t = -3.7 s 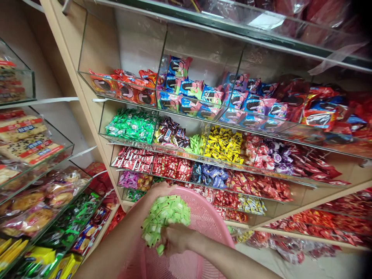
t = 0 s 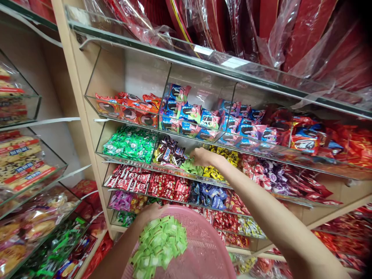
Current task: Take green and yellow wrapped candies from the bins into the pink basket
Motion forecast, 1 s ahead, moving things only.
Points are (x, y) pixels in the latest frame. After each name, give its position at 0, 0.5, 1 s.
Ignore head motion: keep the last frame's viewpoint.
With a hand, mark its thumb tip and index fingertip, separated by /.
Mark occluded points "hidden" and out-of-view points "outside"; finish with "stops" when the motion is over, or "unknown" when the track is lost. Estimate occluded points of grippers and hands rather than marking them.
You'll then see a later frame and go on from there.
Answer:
right hand: (195, 165)/(190, 160) (197, 166)/(182, 163) unknown

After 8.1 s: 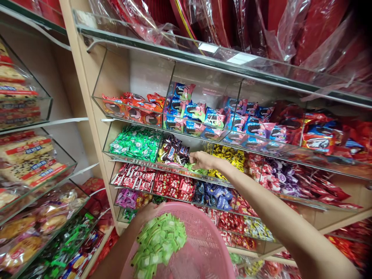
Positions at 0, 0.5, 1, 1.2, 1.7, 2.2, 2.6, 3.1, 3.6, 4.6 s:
pink plastic basket: (178, 246) (177, 246) (177, 245) (177, 246) (177, 246) (177, 245) (177, 245) (176, 251) (178, 257) (176, 264)
handful of light green wrapped candies: hidden hidden hidden hidden hidden hidden hidden hidden (168, 212) (165, 222)
right hand: (194, 169)/(193, 164) (194, 170)/(192, 166) (191, 167)/(187, 163) (191, 165)/(188, 164) (191, 166)/(189, 162) (195, 165)/(191, 165) (196, 169)/(190, 165) (195, 161)/(192, 157) (171, 218)/(167, 212) (165, 227)/(166, 220)

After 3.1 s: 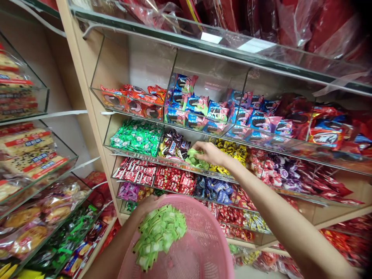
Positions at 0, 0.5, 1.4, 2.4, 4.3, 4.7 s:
pink plastic basket: (177, 242) (179, 248) (176, 254) hidden hidden (181, 236)
handful of light green wrapped candies: hidden (169, 206) (166, 214) (194, 157) stops
right hand: (196, 156)/(193, 152) (172, 211)/(168, 205) (166, 220)/(167, 213) (194, 158)/(192, 155) (193, 165)/(191, 153) (192, 164)/(192, 153)

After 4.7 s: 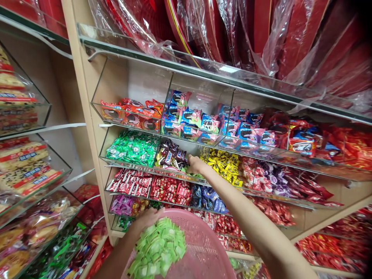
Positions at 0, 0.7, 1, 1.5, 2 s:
right hand: (189, 173)/(188, 162) (196, 167)/(190, 158) (201, 170)/(193, 168) (200, 169)/(193, 166) (197, 168)/(193, 164)

